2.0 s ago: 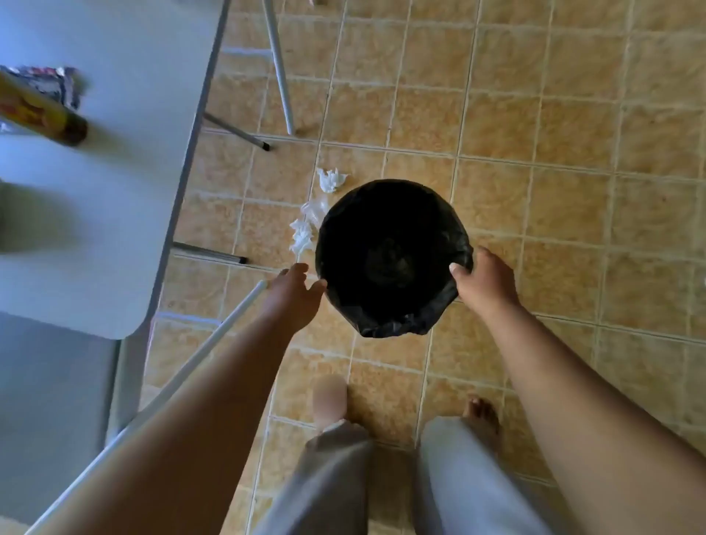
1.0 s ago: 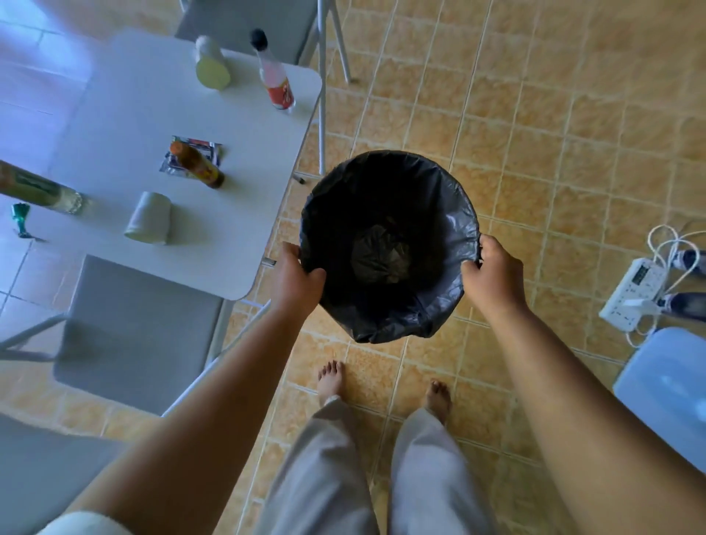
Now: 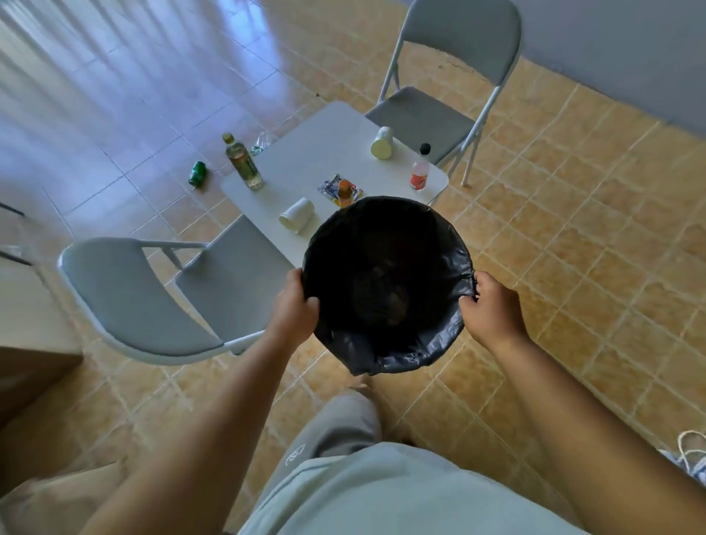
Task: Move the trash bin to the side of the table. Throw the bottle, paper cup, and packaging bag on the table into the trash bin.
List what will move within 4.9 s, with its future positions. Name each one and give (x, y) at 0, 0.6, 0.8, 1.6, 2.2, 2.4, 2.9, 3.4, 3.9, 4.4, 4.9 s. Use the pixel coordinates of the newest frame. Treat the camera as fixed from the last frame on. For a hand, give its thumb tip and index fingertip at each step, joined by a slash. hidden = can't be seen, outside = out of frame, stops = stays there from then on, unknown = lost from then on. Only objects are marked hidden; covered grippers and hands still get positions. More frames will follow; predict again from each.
trash bin with black liner: (387, 285) (346, 233) (334, 227) (328, 220) (331, 222) (330, 222) (341, 214) (357, 202) (358, 204) (361, 200) (364, 197)
small brown bottle with yellow label: (345, 193) (345, 193) (345, 193) (345, 193) (348, 180) (349, 176) (342, 215) (367, 228) (328, 237) stops
clear bottle with red label and black cap: (420, 169) (420, 169) (420, 169) (420, 169) (420, 169) (420, 169) (420, 169) (420, 169) (416, 177) (405, 135) (361, 199)
left hand: (308, 303)/(308, 277) (293, 267)/(283, 239) (291, 267)/(275, 243) (311, 268)/(283, 268) (310, 247)/(273, 245) (310, 248)/(273, 245) (320, 245)/(284, 238) (335, 232)/(300, 222) (342, 229)/(307, 218) stops
right hand: (470, 299)/(464, 295) (410, 219)/(405, 218) (394, 203)/(388, 202) (347, 167)/(351, 174) (355, 187)/(348, 189) (352, 158)/(346, 156) (332, 192)/(329, 188) (361, 208)/(361, 210) (413, 145)/(407, 138) (408, 104)/(412, 98) (342, 174)/(344, 163)

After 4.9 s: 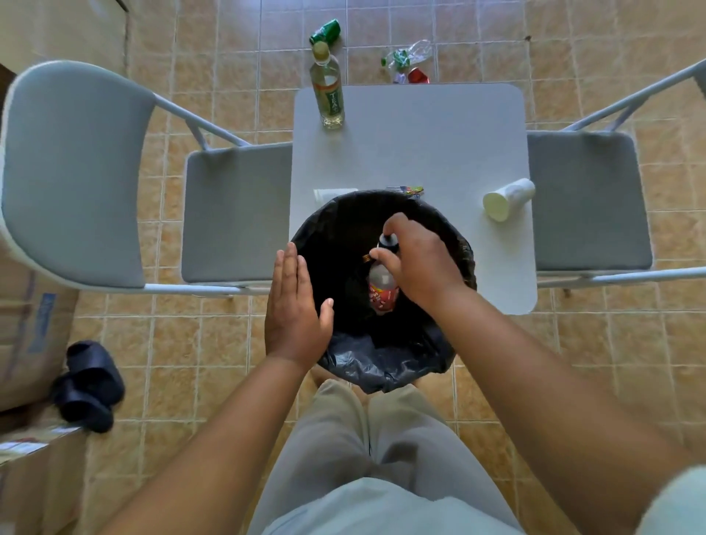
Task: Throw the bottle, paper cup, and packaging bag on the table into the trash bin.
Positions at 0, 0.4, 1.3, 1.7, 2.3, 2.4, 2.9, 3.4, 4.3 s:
trash bin with black liner: (382, 289) (380, 288) (301, 286) (315, 282) (318, 276) (319, 279) (318, 280) (328, 267) (330, 261)
clear bottle with red label and black cap: (383, 281) (328, 291) stops
white paper cup: (333, 194) (333, 194) (333, 194) (333, 194) (333, 194) (333, 191) (332, 177) (333, 237) (402, 230)
left hand: (326, 300)/(298, 259) (292, 309)/(294, 255) (245, 328)/(219, 280) (261, 323)/(222, 286) (259, 317)/(220, 285) (261, 318)/(222, 286) (261, 316)/(221, 285) (280, 303)/(238, 272) (284, 295)/(244, 262)
right hand: (374, 249)/(390, 236) (384, 246)/(383, 224) (363, 230)/(336, 192) (354, 165)/(345, 156) (347, 204)/(348, 193) (349, 207)/(350, 192) (351, 192)/(341, 170) (347, 261)/(343, 207) (417, 211)/(427, 205)

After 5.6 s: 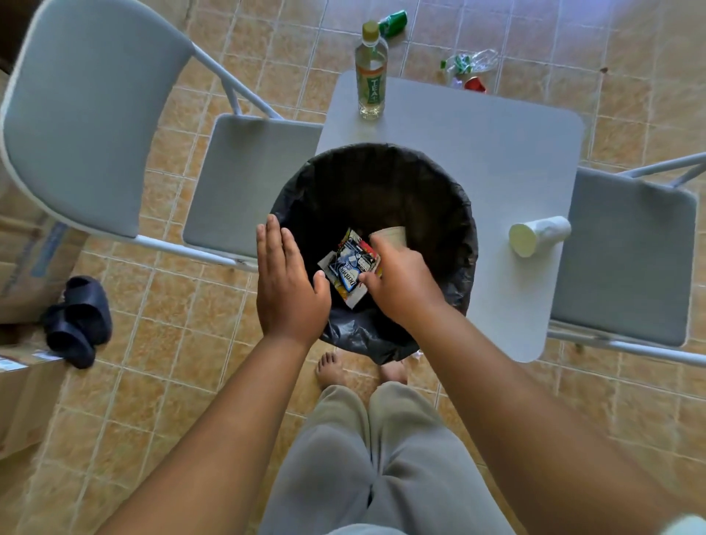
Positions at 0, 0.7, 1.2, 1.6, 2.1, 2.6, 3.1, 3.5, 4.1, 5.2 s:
trash bin with black liner: (373, 252) (425, 231) (427, 226) (428, 225) (430, 227) (398, 213) (333, 175) (345, 179) stops
colorful printed packaging bag: (351, 267) (383, 251) stops
white paper cup: (538, 235) (538, 235) (536, 236) (539, 231) (488, 220) (312, 204) stops
tea bottle with green label and yellow cap: (372, 73) (372, 73) (372, 73) (372, 73) (372, 73) (372, 73) (372, 73) (372, 73) (392, 64) (330, 173)
left hand: (315, 271)/(281, 230) (367, 238)/(337, 193) (372, 231)/(345, 186) (370, 232)/(345, 186) (363, 236)/(344, 188) (308, 230)/(315, 176) (269, 189)/(254, 141) (273, 190)/(256, 144) stops
right hand: (363, 270)/(371, 233) (504, 233)/(522, 200) (554, 252)/(545, 214) (538, 245)/(551, 229) (505, 224)/(531, 187) (457, 195)/(487, 162) (388, 154)/(409, 116) (373, 36)/(379, 14) (398, 38)/(405, 21) (353, 120)/(362, 105)

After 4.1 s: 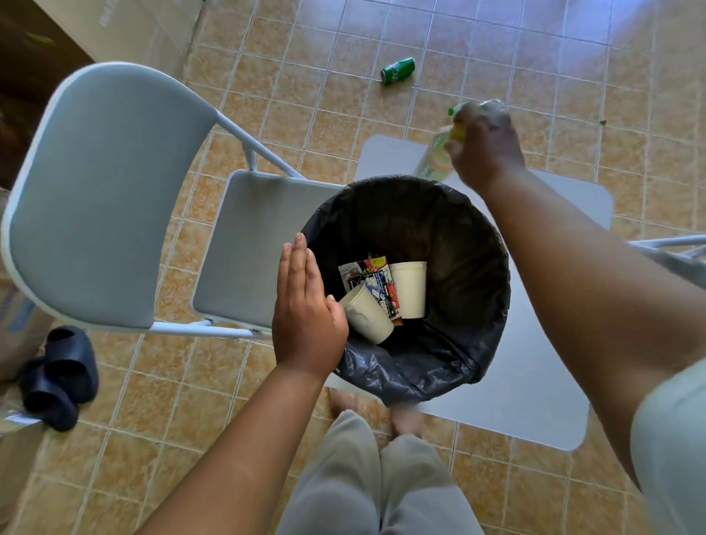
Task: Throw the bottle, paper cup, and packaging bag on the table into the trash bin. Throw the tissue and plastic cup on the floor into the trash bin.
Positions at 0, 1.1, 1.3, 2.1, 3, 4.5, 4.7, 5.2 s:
trash bin with black liner: (404, 289) (403, 286) (398, 285) (446, 350) outside (470, 497) (470, 494) (467, 489)
white paper cup: (409, 289) (409, 289) (409, 289) (473, 369) outside (462, 505) (462, 502) (459, 497)
colorful printed packaging bag: (373, 283) (373, 283) (373, 283) (437, 359) outside (468, 470) (467, 465) (467, 458)
white paper cup: (366, 313) (366, 313) (366, 313) (402, 359) outside (452, 481) (452, 480) (449, 475)
tea bottle with green label and yellow cap: (440, 153) (388, 284) (388, 284) (453, 370) outside (456, 519) (454, 519) (449, 518)
left hand: (324, 298)/(306, 251) (326, 296)/(309, 249) (319, 297)/(309, 248) (352, 337)/(377, 288) (418, 533)/(457, 534) (471, 461)/(499, 456) (468, 450)/(500, 453) (487, 457)/(495, 452)
right hand: (457, 139)/(463, 121) (413, 227)/(419, 208) (479, 250)/(489, 226) (565, 425)/(595, 373) outside (482, 529)/outside (480, 525)/outside (476, 522)/outside

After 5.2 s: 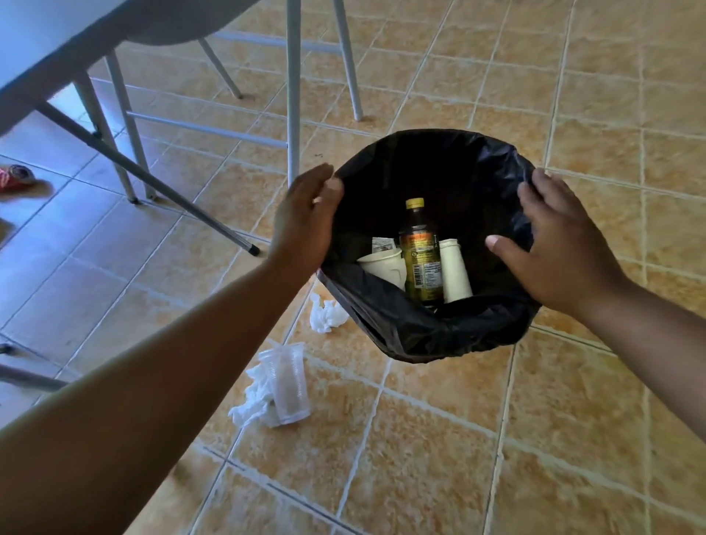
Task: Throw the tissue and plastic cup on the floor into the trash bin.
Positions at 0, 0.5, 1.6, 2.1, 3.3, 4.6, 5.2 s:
small crumpled white tissue: (327, 314) (332, 315) (446, 301) stops
clear plastic cup: (286, 383) (286, 383) (286, 383) (286, 383) (413, 267) stops
large crumpled white tissue: (253, 399) (253, 399) (253, 399) (253, 399) (253, 399) (267, 232) (472, 277)
left hand: (337, 180)/(340, 172) (327, 336)/(335, 326) (421, 221)/(415, 192) (295, 338)/(278, 331) (400, 221)/(398, 191) (276, 229)/(272, 218) (445, 229)/(439, 190)
right hand: (491, 234)/(527, 179) (493, 235)/(526, 179) (495, 233)/(522, 180) (493, 233)/(522, 181) (494, 233)/(522, 181) (494, 234)/(519, 183) (520, 216)/(527, 176)

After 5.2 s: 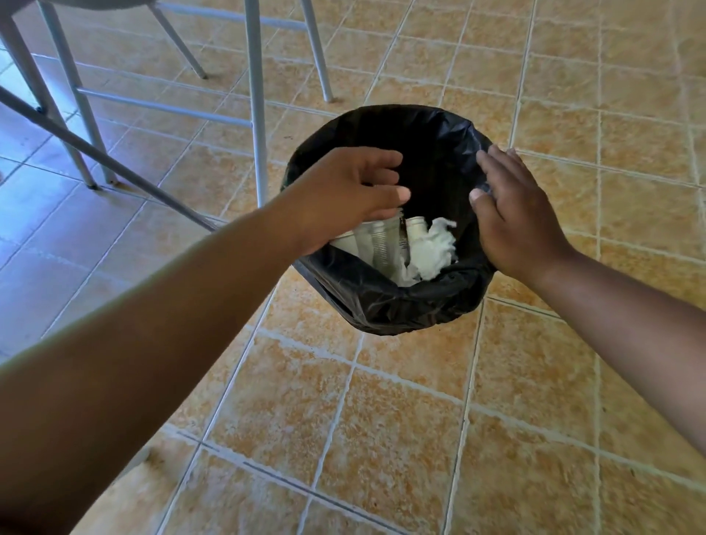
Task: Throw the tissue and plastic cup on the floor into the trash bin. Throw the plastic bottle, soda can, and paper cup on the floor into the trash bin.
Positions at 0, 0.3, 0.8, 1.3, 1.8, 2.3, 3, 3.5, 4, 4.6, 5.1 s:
trash bin with black liner: (390, 218) (393, 219) (399, 211) hidden hidden hidden hidden hidden outside outside outside
white paper cup: (417, 231) (417, 231) (415, 217) hidden hidden hidden hidden hidden hidden outside outside
white paper cup: (345, 245) (345, 245) (345, 241) hidden hidden hidden hidden hidden hidden outside outside
tea bottle with green label and yellow cap: (372, 213) (372, 213) (384, 177) hidden hidden hidden hidden hidden hidden hidden outside
small crumpled white tissue: (410, 275) (410, 275) (413, 275) hidden hidden hidden hidden hidden hidden outside outside
clear plastic cup: (382, 245) (382, 245) (377, 239) hidden hidden hidden hidden hidden hidden outside outside
large crumpled white tissue: (434, 247) (434, 247) (430, 244) hidden hidden hidden hidden hidden hidden outside outside
left hand: (403, 199)/(398, 163) (327, 157)/(326, 139) (291, 193)/(295, 160) unknown
right hand: (476, 188)/(484, 149) (471, 192)/(485, 147) (506, 189)/(504, 149) unknown

